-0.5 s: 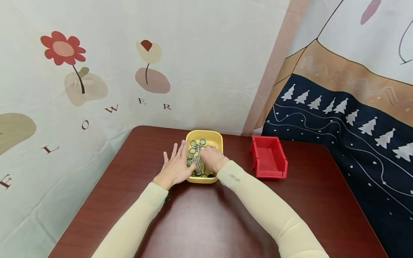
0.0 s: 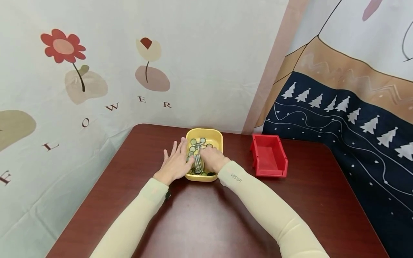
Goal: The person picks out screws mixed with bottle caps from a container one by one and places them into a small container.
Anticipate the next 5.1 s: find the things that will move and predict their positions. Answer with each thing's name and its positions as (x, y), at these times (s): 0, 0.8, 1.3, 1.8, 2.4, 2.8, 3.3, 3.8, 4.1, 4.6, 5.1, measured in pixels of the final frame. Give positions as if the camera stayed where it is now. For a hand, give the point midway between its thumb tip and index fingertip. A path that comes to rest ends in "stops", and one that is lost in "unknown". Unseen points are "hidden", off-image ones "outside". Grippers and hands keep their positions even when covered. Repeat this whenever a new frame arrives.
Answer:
silver screw: hidden (204, 148) (217, 146) (236, 142) (259, 140) (266, 145) hidden hidden hidden (266, 156) (266, 156)
right hand: (199, 162) (198, 152) (209, 147) (229, 143) (253, 140) (259, 145) (255, 145) (242, 140) (223, 143) (196, 148) (188, 152)

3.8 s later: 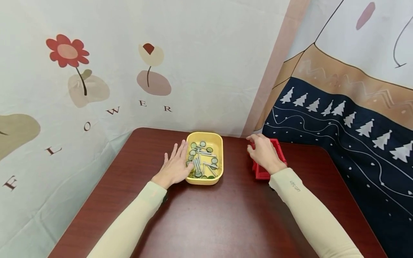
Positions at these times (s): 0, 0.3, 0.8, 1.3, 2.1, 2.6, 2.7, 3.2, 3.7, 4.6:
silver screw: hidden hidden hidden hidden hidden hidden hidden hidden (204, 153) (226, 150)
right hand: (242, 143) (223, 146) (196, 151) (188, 155) (190, 159) (194, 155) (193, 156) (194, 156) (198, 155) (213, 142)

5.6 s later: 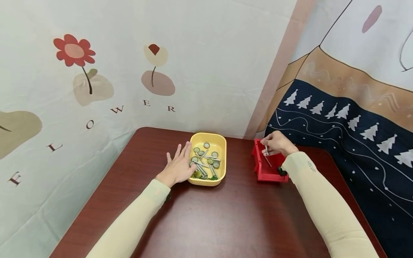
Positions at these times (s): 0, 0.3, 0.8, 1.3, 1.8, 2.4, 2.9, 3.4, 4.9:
right hand: (257, 143) (257, 149) (254, 153) (254, 142) (231, 143) (205, 154) (195, 160) (193, 161) (200, 158)

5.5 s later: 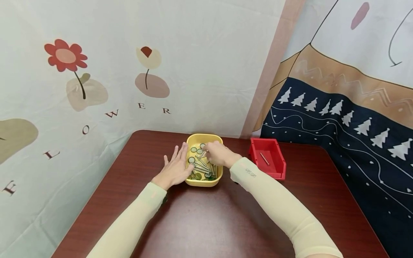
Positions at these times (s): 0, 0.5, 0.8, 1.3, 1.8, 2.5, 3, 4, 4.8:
silver screw: (205, 153) (214, 153) (222, 152) (232, 149) (240, 146) (252, 146) (258, 146) (261, 152) (260, 157)
right hand: (199, 153) (204, 152) (210, 149) (221, 147) (230, 144) (243, 144) (248, 143) (253, 148) (251, 153)

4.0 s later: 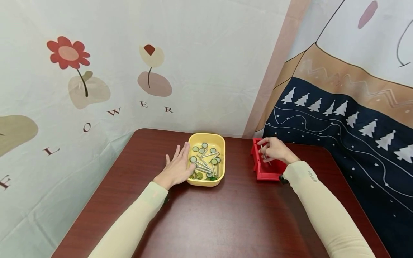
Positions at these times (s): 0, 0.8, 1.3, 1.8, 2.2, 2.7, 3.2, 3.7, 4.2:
right hand: (255, 148) (253, 153) (254, 154) (255, 152) (255, 148) (249, 145) (233, 149) (218, 152) (202, 158)

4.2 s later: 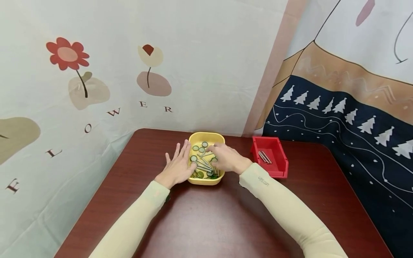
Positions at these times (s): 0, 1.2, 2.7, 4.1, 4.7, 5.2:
silver screw: hidden hidden (207, 156) (216, 152) (225, 152) (232, 150)
right hand: (203, 158) (193, 162) (200, 158) (207, 156) (216, 153) (223, 151)

